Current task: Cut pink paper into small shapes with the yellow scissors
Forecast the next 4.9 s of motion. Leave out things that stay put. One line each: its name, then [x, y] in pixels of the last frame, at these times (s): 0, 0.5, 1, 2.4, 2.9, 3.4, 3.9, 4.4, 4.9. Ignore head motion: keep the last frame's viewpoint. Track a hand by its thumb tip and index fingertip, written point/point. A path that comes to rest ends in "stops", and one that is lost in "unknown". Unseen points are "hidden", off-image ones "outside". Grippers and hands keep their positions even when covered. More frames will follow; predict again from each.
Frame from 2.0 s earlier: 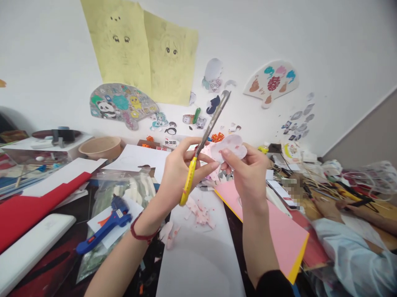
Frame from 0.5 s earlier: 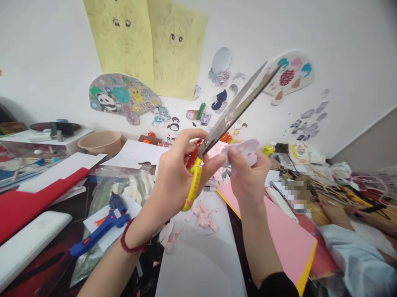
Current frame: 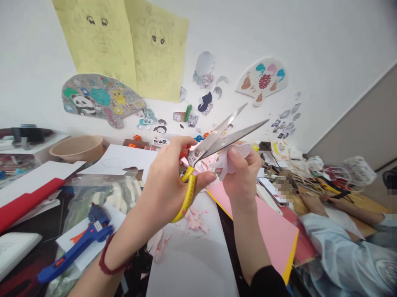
yellow and red scissors: [197, 154] [179, 153] [185, 162] [169, 215] [183, 156] [191, 148] [197, 159] [200, 160] [199, 165]
pale pink patterned paper cutout: [236, 157] [221, 159] [296, 148] [279, 152] [243, 155] [236, 156] [238, 154] [241, 161] [242, 161]
left hand: [215, 171]/[197, 147] [206, 162]/[192, 144] [171, 165]/[181, 152] [162, 213]/[172, 206] [198, 162]/[193, 153] [204, 157]/[197, 143] [212, 175]/[200, 149] [213, 177]/[205, 156] [214, 183]/[208, 160]
right hand: [227, 148]/[227, 152] [203, 160]/[208, 165] [283, 135]/[287, 142] [265, 139]/[268, 147] [227, 150]/[229, 159] [218, 154]/[220, 160] [220, 154]/[221, 152] [219, 155]/[222, 158] [222, 158]/[223, 162]

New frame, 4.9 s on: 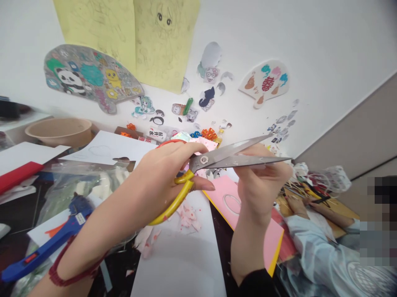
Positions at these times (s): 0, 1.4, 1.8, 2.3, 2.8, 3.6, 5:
pale pink patterned paper cutout: [253, 160] [259, 161] [262, 161] [264, 162] [266, 159] [262, 160] [266, 162]
left hand: [219, 182]/[213, 156] [209, 183]/[205, 169] [204, 182]/[199, 172] [206, 185]/[199, 174] [206, 181]/[196, 171] [219, 184]/[209, 167] [213, 183]/[209, 171]
right hand: [230, 155]/[232, 159] [235, 160]/[242, 169] [236, 163]/[246, 173] [234, 164]/[244, 173] [247, 160]/[244, 166] [240, 157]/[242, 167] [238, 162]/[245, 165]

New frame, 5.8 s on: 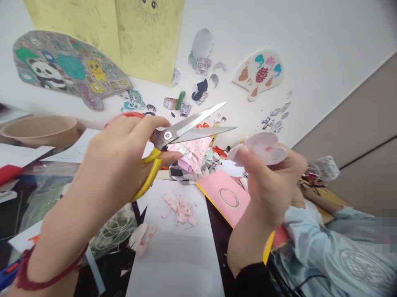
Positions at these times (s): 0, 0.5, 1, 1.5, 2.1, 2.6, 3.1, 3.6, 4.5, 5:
yellow and red scissors: [167, 136] [176, 134] [166, 135] [167, 135] [165, 134] [155, 139] [184, 139] [202, 155] [204, 153] [206, 154]
pale pink patterned paper cutout: [261, 150] [235, 153] [217, 155] [213, 156] [219, 147] [220, 142] [257, 136] [256, 139] [257, 141] [261, 141]
left hand: [176, 149]/[171, 130] [203, 150]/[194, 131] [195, 148]/[186, 133] [195, 145]/[186, 131] [198, 151]/[187, 134] [196, 152]/[180, 138] [214, 168]/[194, 130] [218, 169]/[208, 145] [211, 168]/[206, 149] [214, 170]/[207, 150]
right hand: [237, 147]/[245, 165] [215, 153]/[232, 175] [199, 156]/[215, 175] [196, 157]/[213, 174] [201, 149]/[209, 161] [200, 147]/[204, 156] [228, 138]/[231, 148] [225, 142]/[228, 141] [224, 143]/[233, 142] [226, 145]/[238, 137]

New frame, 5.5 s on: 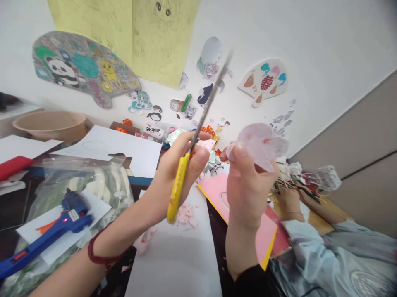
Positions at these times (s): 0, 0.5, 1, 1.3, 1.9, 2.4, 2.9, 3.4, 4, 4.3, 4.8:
yellow and red scissors: [194, 142] [179, 137] [174, 135] [197, 145] [205, 153] [207, 155] [207, 154] [207, 155] [205, 154] [195, 149] [155, 126]
pale pink patterned paper cutout: [259, 145] [222, 148] [210, 157] [230, 151] [243, 150] [247, 153] [244, 152] [240, 153] [235, 153] [225, 153] [206, 143]
left hand: [210, 146]/[211, 140] [207, 152]/[200, 133] [201, 149]/[194, 131] [216, 163]/[203, 133] [214, 164]/[205, 142] [215, 165]/[204, 142] [214, 165]/[204, 146] [214, 167]/[205, 148] [211, 165]/[203, 151] [211, 153]/[207, 154] [193, 142]/[180, 124]
right hand: [234, 144]/[236, 151] [212, 149]/[212, 147] [203, 155]/[204, 153] [225, 144]/[225, 151] [227, 149]/[234, 146] [233, 155]/[237, 151] [228, 153]/[231, 154] [228, 152]/[229, 157] [224, 151]/[226, 159] [224, 148]/[222, 155] [202, 156]/[205, 149]

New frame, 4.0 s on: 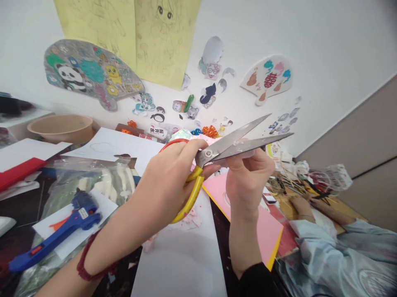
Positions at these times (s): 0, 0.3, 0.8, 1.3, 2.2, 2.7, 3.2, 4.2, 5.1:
yellow and red scissors: [208, 153] [197, 149] [158, 127] [162, 128] [156, 124] [152, 125] [154, 124] [158, 138] [207, 155]
pale pink patterned paper cutout: [237, 152] [227, 152] [208, 142] [218, 134] [214, 137] [191, 147] [192, 151] [196, 151] [238, 155]
left hand: [213, 164]/[206, 151] [213, 152]/[209, 153] [195, 142]/[182, 124] [177, 130]/[170, 130] [178, 131]/[174, 123] [182, 140]/[172, 122] [175, 126]/[175, 122] [189, 139]/[177, 128] [217, 164]/[206, 147]
right hand: [226, 150]/[228, 158] [226, 147]/[224, 155] [204, 155]/[207, 148] [222, 143]/[224, 150] [217, 145]/[220, 151] [198, 153]/[202, 154] [202, 152]/[205, 154] [199, 147]/[197, 143] [236, 144]/[233, 149]

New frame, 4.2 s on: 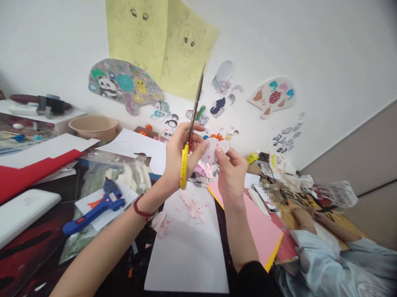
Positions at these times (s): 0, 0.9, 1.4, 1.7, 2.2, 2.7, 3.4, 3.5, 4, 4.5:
yellow and red scissors: [189, 139] [222, 154] [224, 156] [224, 157] [224, 157] [225, 159] [228, 160] stops
pale pink patterned paper cutout: [214, 150] [246, 156] [243, 158] [243, 160] [244, 162] [246, 163] [251, 162] [253, 162] stops
left hand: [211, 141]/[202, 132] [230, 161]/[221, 148] [229, 162]/[222, 152] [230, 163]/[224, 156] [232, 164]/[222, 155] [230, 166]/[223, 159] [229, 168]/[225, 164] [230, 168]/[226, 163] [230, 169]/[227, 162] [230, 168]/[225, 165]
right hand: [216, 148]/[214, 145] [245, 147]/[242, 151] [241, 150]/[238, 154] [242, 153]/[237, 156] [242, 154]/[241, 156] [245, 154]/[242, 158] [247, 155]/[243, 157] [248, 155]/[246, 157] [251, 154]/[254, 155] [255, 154]/[256, 157]

